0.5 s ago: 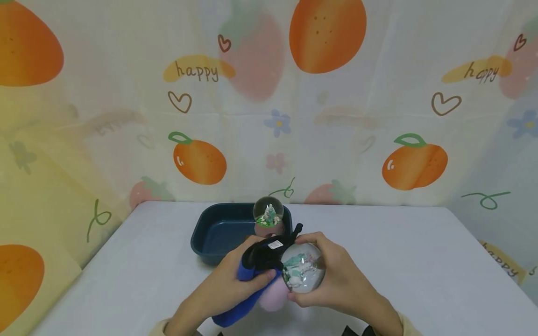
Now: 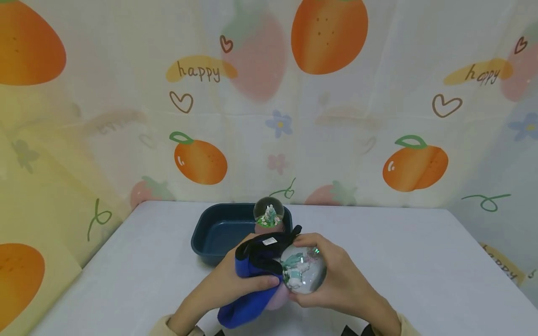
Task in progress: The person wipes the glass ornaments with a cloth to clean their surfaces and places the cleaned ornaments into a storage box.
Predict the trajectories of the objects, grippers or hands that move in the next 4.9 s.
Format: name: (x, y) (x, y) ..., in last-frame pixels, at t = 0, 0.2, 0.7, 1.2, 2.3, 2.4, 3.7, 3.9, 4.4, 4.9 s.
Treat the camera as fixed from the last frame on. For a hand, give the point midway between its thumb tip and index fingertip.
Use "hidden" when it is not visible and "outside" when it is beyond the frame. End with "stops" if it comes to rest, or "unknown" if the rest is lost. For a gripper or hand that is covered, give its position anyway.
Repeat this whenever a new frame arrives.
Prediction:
glass snow globe with pink base: (296, 276) (296, 277) (295, 279) (294, 276) (293, 279) (293, 278) (294, 281) (297, 283) (300, 266) (305, 257)
blue cloth with black trim: (253, 276) (252, 278) (246, 277) (247, 275) (247, 275) (246, 274) (250, 273) (252, 275) (241, 264) (244, 273)
left hand: (271, 256) (268, 252) (260, 251) (261, 247) (262, 249) (262, 247) (263, 246) (265, 248) (249, 235) (256, 249)
right hand: (287, 269) (289, 271) (294, 274) (292, 269) (287, 273) (288, 271) (287, 275) (289, 277) (297, 262) (300, 253)

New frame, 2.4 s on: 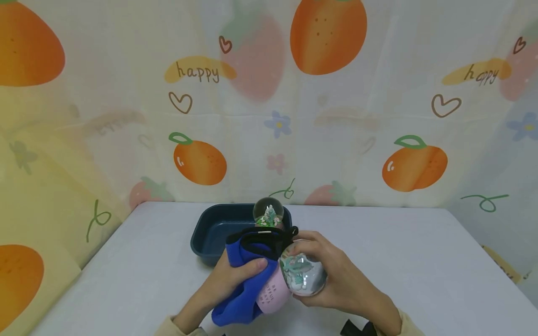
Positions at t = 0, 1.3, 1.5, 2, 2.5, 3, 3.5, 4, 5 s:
glass snow globe with pink base: (293, 278) (294, 282) (297, 284) (300, 266) (305, 258) (295, 249) (261, 226) (238, 215) (228, 232)
blue cloth with black trim: (245, 274) (249, 274) (251, 275) (241, 264) (243, 274) (276, 313) (275, 313) (268, 313) (271, 315)
left hand: (262, 247) (262, 246) (265, 248) (248, 236) (256, 249) (287, 317) (286, 317) (277, 316) (277, 321)
right hand: (287, 272) (287, 275) (289, 278) (296, 263) (300, 254) (292, 244) (259, 222) (235, 211) (221, 224)

